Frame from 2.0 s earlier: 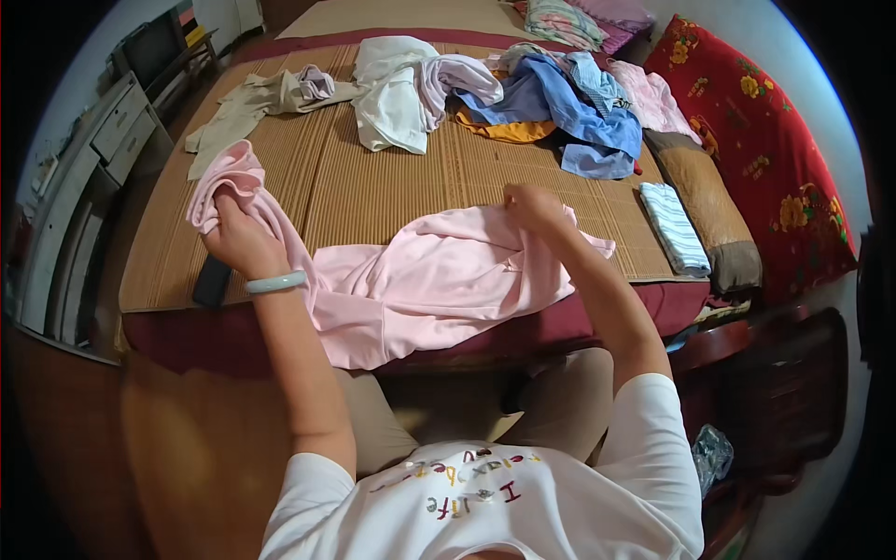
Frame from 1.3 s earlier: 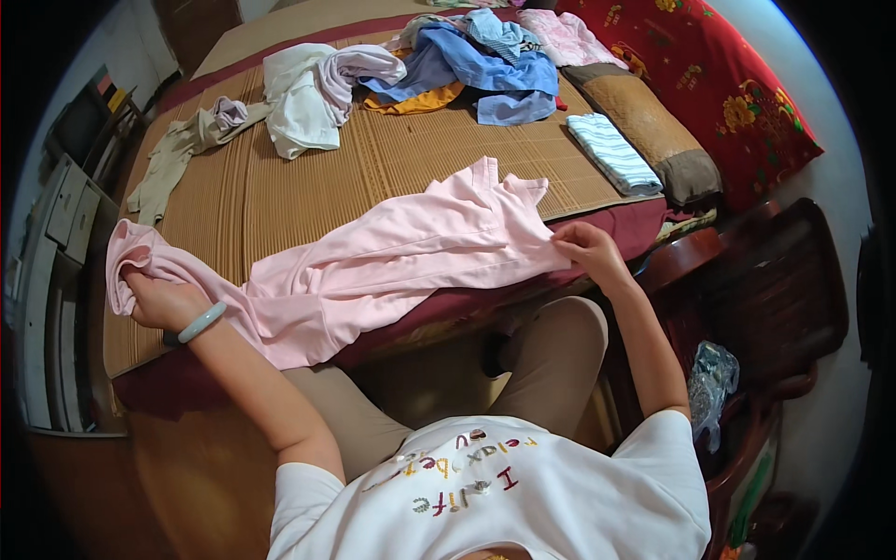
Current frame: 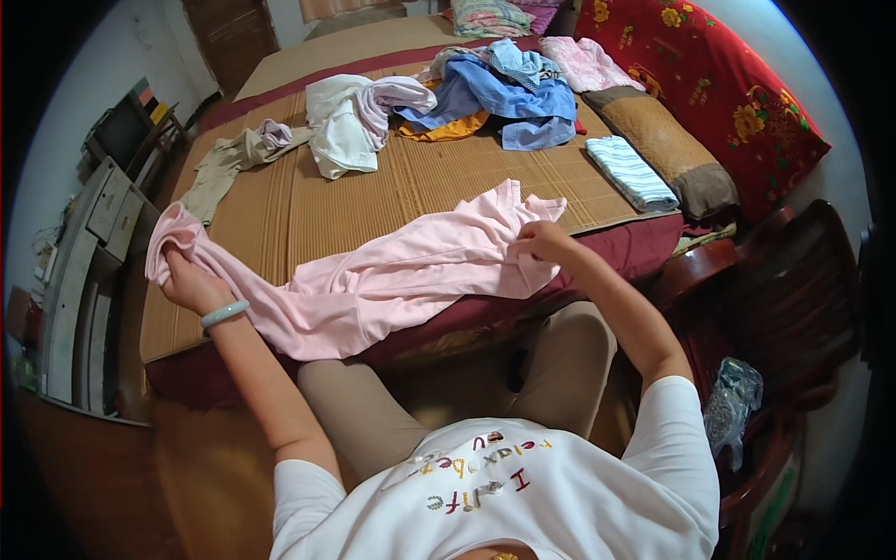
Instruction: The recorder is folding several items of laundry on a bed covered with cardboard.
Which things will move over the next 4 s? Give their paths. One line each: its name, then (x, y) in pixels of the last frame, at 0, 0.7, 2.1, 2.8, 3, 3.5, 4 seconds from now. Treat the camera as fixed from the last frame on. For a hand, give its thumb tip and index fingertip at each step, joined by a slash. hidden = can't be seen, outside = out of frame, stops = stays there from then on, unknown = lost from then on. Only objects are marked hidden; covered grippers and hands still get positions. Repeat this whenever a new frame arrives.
pale pink long-sleeved top: (392, 274) (372, 179) (422, 266) (428, 264) (408, 264) (423, 228) (409, 242)
right hand: (512, 248)/(517, 246) (629, 41)/(624, 46) (615, 135)/(617, 142) (507, 133)/(512, 139) (525, 142)/(530, 144) (533, 205)/(542, 206) (562, 193)/(568, 195)

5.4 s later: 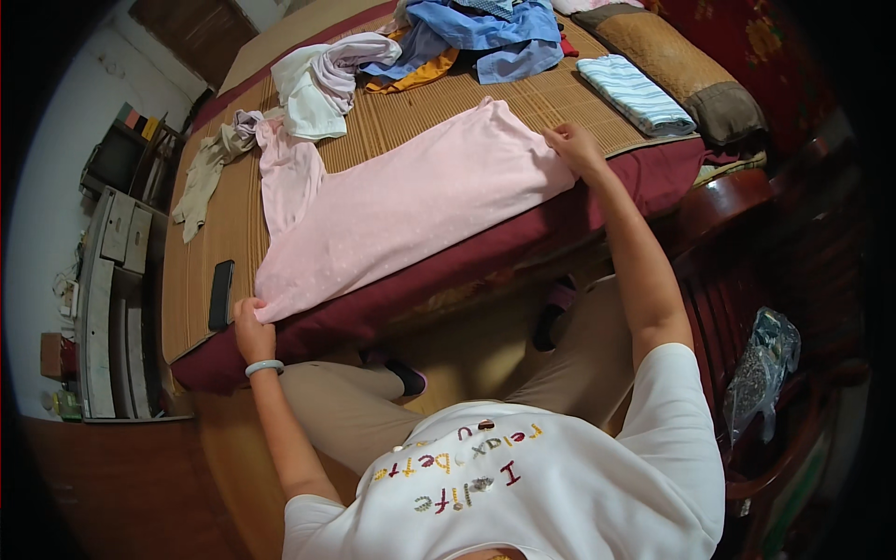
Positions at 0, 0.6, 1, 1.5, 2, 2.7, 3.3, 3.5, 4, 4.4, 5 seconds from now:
pale pink long-sleeved top: (392, 210) (388, 212) (408, 214) (436, 213) (426, 210) (436, 209) (425, 216) (424, 217) (424, 206) (422, 219) (419, 221)
left hand: (256, 322)/(258, 306) (251, 306)/(255, 291) (395, 178)/(401, 164) (492, 109)/(474, 116) (477, 94)/(477, 97) (476, 99)/(467, 100) (475, 109)/(463, 110) (481, 118)/(470, 118) (480, 142)/(483, 136) (476, 134)/(471, 138) (464, 132)/(458, 137)
right hand: (542, 139)/(552, 139) (519, 112)/(525, 115) (508, 113)/(517, 111) (527, 146)/(525, 140) (514, 128)/(518, 126) (514, 100)/(516, 100) (515, 107)/(512, 99) (504, 115)/(506, 110) (514, 108)/(515, 106) (507, 139)/(514, 139) (514, 138)/(522, 137)

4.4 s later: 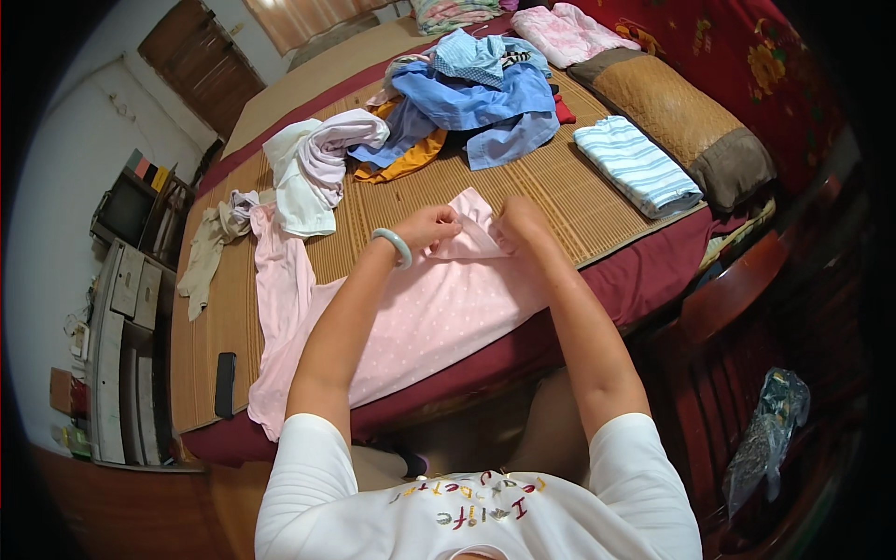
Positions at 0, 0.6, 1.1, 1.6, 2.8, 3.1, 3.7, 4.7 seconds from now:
pale pink long-sleeved top: (409, 322) (406, 322) (427, 314) (401, 337) (359, 330) (350, 337) (352, 335) (363, 327)
left hand: (458, 232)/(453, 235) (447, 225)/(441, 231) (470, 190)/(456, 195) (448, 262)/(436, 223) (278, 371)/(267, 377) (271, 362)/(262, 372) (329, 383)/(307, 366) (296, 392)/(307, 373)
right hand: (494, 227)/(501, 225) (501, 225)/(509, 222) (501, 208)/(508, 207) (447, 272)/(458, 234) (450, 238)/(458, 208) (431, 285)/(427, 251) (422, 339)/(406, 306) (550, 283)/(529, 272)

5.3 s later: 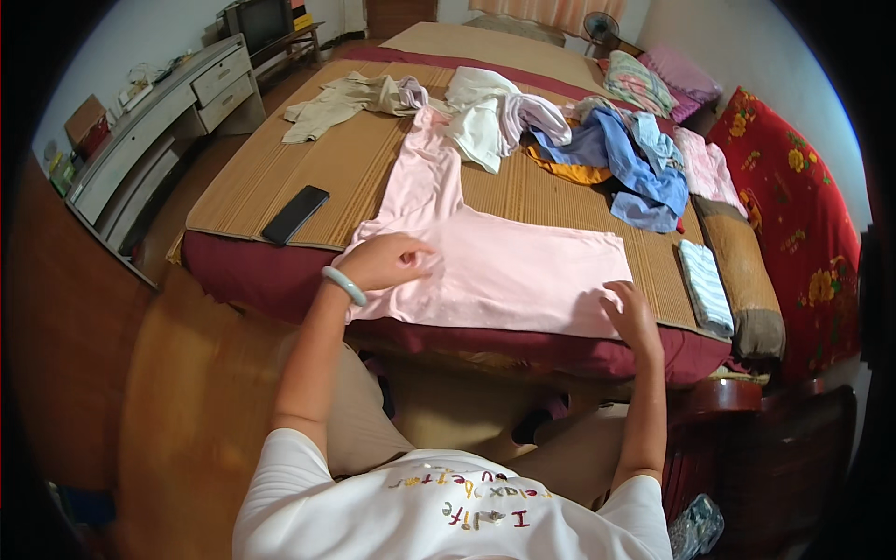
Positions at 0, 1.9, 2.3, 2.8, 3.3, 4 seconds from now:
pale pink long-sleeved top: (483, 269) (471, 289) (471, 292) (478, 279) (474, 272) (469, 260)
left hand: (425, 281)/(424, 263) (442, 281)/(434, 246) (439, 278)/(431, 245) (447, 274)/(436, 235) (436, 264)/(415, 225) (389, 181)/(428, 205)
right hand: (602, 306)/(605, 290) (450, 117)/(455, 107) (425, 134)/(429, 125) (433, 102)/(439, 99) (436, 76)/(442, 70) (443, 92)/(437, 81)

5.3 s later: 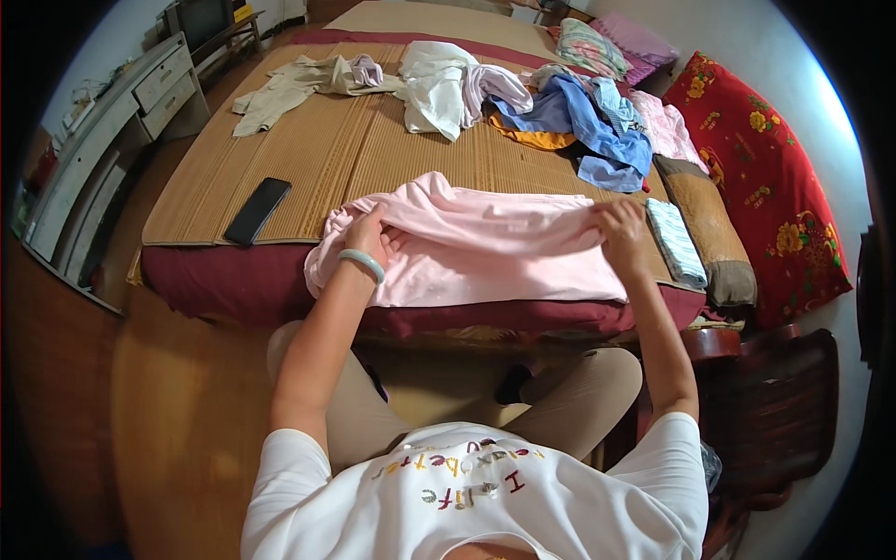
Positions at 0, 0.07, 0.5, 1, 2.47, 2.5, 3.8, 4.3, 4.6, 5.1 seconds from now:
left hand: (380, 204)/(390, 206) (379, 202)/(388, 202) (397, 237)/(406, 241) (364, 214)/(382, 223) (355, 232)/(363, 213) (354, 230)/(364, 210) (328, 256)/(337, 247) (348, 232)/(329, 235) (357, 245)/(332, 243) (355, 206)/(338, 211)
right hand: (601, 227)/(594, 222) (613, 211)/(607, 205) (607, 259)/(595, 254) (435, 175)/(451, 185) (580, 248)/(593, 230) (582, 249)/(595, 234) (608, 250)/(608, 246) (511, 243)/(519, 222) (552, 239)/(565, 222) (556, 235)/(569, 217)

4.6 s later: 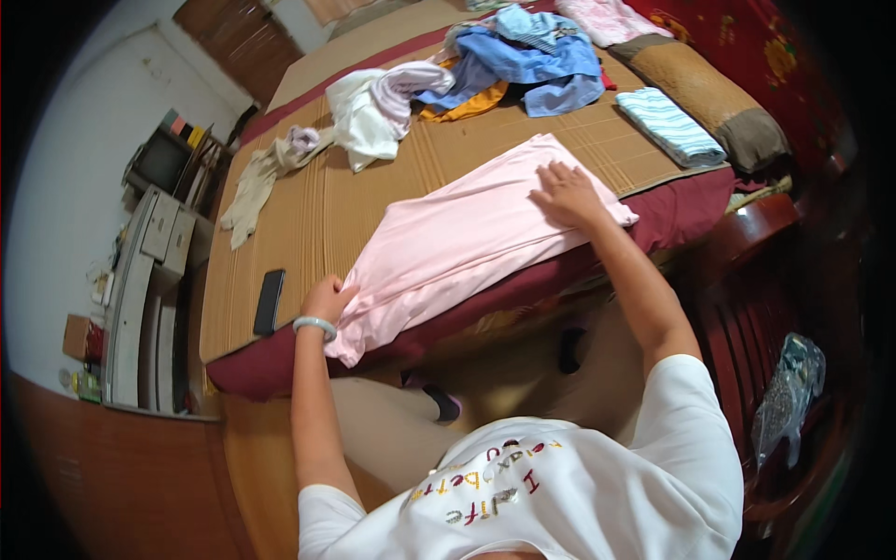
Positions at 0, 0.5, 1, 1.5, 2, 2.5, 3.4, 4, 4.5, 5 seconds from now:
pale pink long-sleeved top: (462, 238) (447, 242) (443, 239) (435, 247) (447, 236) (448, 238) (452, 234) (458, 231) (443, 235) (436, 244)
left hand: (355, 291)/(335, 299) (336, 262)/(328, 271) (321, 285)/(305, 295) (295, 320)/(287, 302) (429, 241)/(412, 212) (390, 252)/(359, 231) (406, 237)/(376, 217) (448, 267)/(430, 230) (398, 279)/(374, 249) unknown
right hand: (528, 195)/(537, 170) (531, 189)/(539, 163) (514, 205)/(523, 176) (515, 204)/(523, 176) (447, 245)/(446, 213) (537, 191)/(550, 167) (524, 168)/(542, 149) (488, 244)/(491, 209) (546, 218)/(554, 185) (472, 279)/(460, 234)

